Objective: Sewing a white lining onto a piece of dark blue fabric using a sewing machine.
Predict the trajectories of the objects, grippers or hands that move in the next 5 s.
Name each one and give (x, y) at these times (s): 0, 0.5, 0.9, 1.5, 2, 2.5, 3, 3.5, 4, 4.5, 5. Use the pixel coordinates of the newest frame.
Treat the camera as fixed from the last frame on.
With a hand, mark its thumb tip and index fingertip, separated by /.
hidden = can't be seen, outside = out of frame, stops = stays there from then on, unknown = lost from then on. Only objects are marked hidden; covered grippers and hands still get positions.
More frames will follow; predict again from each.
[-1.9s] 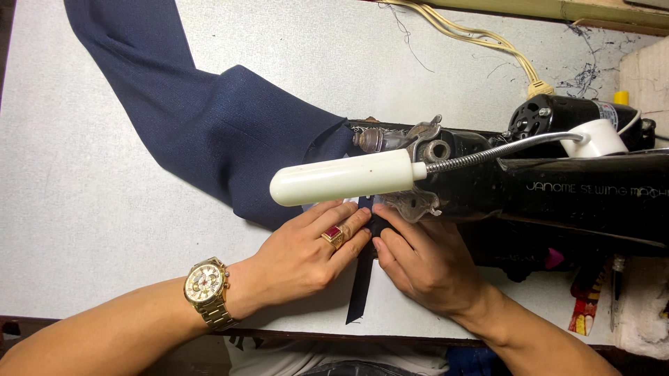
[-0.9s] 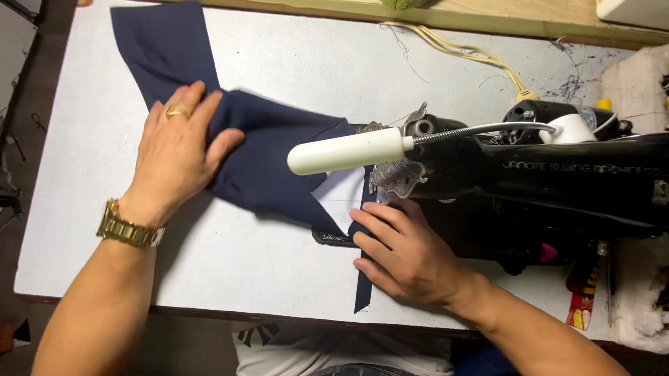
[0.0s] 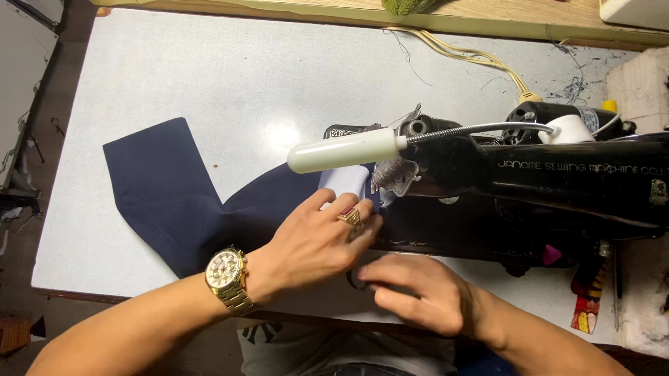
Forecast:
dark blue fabric with white lining: (235, 219) (242, 212) (236, 199) (235, 196) (236, 195) (234, 195) (232, 197) (231, 200) (233, 203) (235, 209) (238, 207)
left hand: (365, 227)/(376, 216) (358, 226)/(359, 226) (352, 227)/(360, 221) (352, 225)/(350, 225) (355, 228)/(349, 231) (350, 235)/(342, 239) (348, 237)/(340, 236) (350, 236)/(345, 235) (355, 231)/(350, 230) (358, 226)/(353, 227) (358, 231)/(358, 229)
right hand: (379, 294)/(359, 274) (366, 255)/(369, 238) (355, 265)/(361, 251) (378, 230)/(386, 229) (377, 231)/(385, 230) (374, 233)/(383, 227) (372, 235)/(382, 232) (372, 234)/(382, 230) (374, 233)/(381, 227) (378, 232)/(385, 229) (371, 273)/(383, 266)

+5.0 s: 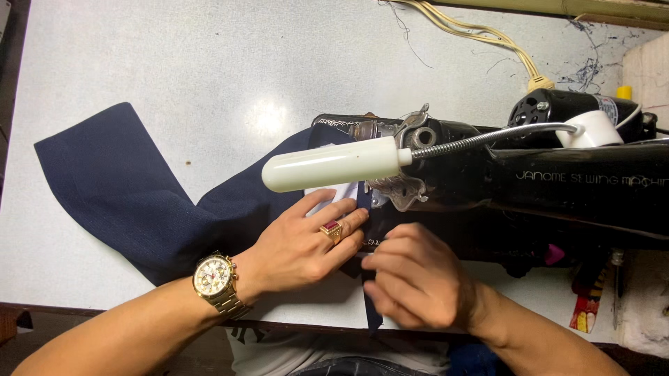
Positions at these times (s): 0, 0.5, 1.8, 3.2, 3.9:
left hand: (352, 239)/(352, 234) (354, 244)/(358, 239) (342, 224)/(349, 208) (349, 230)/(347, 229) (350, 238)/(337, 239)
right hand: (367, 287)/(380, 278) (368, 245)/(374, 235) (357, 268)/(383, 260) (370, 238)/(381, 232) (365, 241)/(383, 236)

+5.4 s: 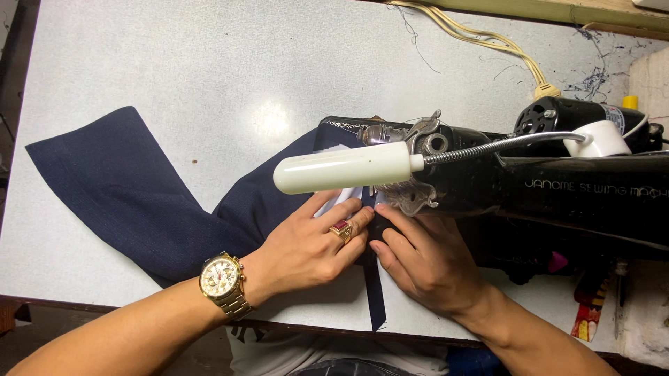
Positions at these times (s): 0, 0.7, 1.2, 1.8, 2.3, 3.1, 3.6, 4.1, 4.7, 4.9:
dark blue fabric with white lining: (225, 225) (227, 224) (228, 226) (221, 219) (223, 229) (230, 241) (231, 240) (226, 226) stops
left hand: (361, 236)/(354, 236) (361, 237)/(357, 234) (365, 242)/(354, 243) (350, 248)/(347, 246) (356, 247)/(344, 248) (359, 237)/(354, 241) (362, 238)/(357, 238) (358, 238)/(346, 239) (359, 246)/(355, 244) (356, 246)/(354, 245)
right hand: (376, 243)/(386, 237) (379, 239)/(386, 238) (376, 240)/(383, 236) (372, 244)/(386, 242) (368, 242)/(386, 237) (380, 238)/(390, 236) (370, 291)/(380, 282) (366, 269)/(379, 262) (381, 244)/(390, 243) (378, 247)/(381, 239)

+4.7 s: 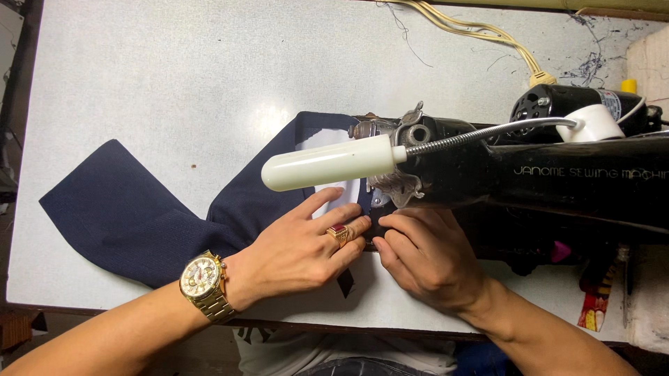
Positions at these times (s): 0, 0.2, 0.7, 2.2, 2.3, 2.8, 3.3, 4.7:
dark blue fabric with white lining: (223, 227) (221, 229) (229, 244) (246, 247) (250, 268) (246, 289) (249, 287) (249, 283)
left hand: (356, 242)/(353, 240) (354, 242)/(352, 241) (358, 246)/(359, 245) (257, 235)/(244, 195) (256, 248)/(241, 209) (349, 214)/(366, 205) (351, 218)/(359, 212) (354, 222)/(370, 209)
right hand: (378, 239)/(388, 238) (375, 242)/(379, 234) (374, 238)/(375, 231) (360, 266)/(367, 258) (359, 266)/(369, 259) (375, 258)/(377, 249) (367, 254)/(379, 249) (371, 242)/(378, 231)

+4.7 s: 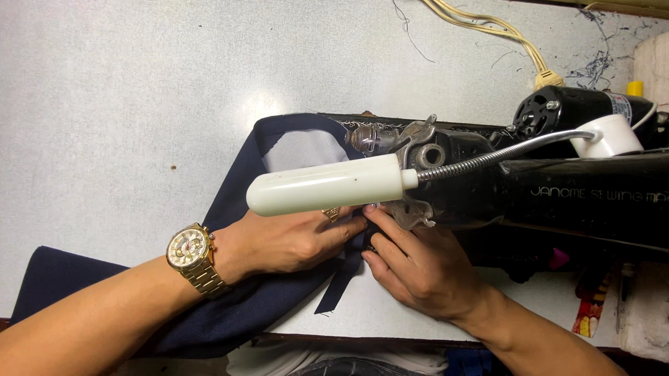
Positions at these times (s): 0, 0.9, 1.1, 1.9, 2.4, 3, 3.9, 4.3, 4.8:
dark blue fabric with white lining: (235, 298) (238, 299) (238, 308) (236, 311) (237, 314) (244, 313) (254, 269) (248, 293) (257, 238)
left hand: (349, 230)/(366, 216) (353, 223)/(363, 209) (347, 226)/(346, 221) (347, 244)/(358, 228) (346, 240)/(361, 224) (346, 230)/(360, 216) (231, 323)/(207, 258) (178, 365)/(190, 361) (198, 301)/(185, 304)
right hand: (366, 251)/(374, 239) (359, 294)/(364, 272) (363, 290)/(373, 279) (364, 262)/(376, 249) (362, 258)/(370, 244) (367, 255)/(378, 247) (353, 271)/(360, 249) (343, 280)/(346, 256) (351, 279)/(358, 255)

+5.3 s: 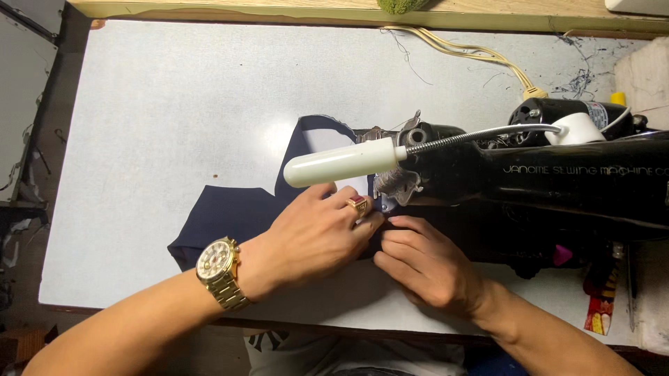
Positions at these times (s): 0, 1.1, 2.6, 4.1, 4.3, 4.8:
left hand: (369, 225)/(373, 213) (365, 230)/(369, 219) (364, 239)/(372, 224) (369, 234)/(377, 214) (369, 231)/(377, 212) (368, 228)/(370, 219)
right hand: (393, 262)/(379, 260) (370, 264)/(386, 258) (369, 265)/(382, 256) (381, 246)/(387, 243) (380, 248)/(387, 243) (375, 254)/(385, 244)

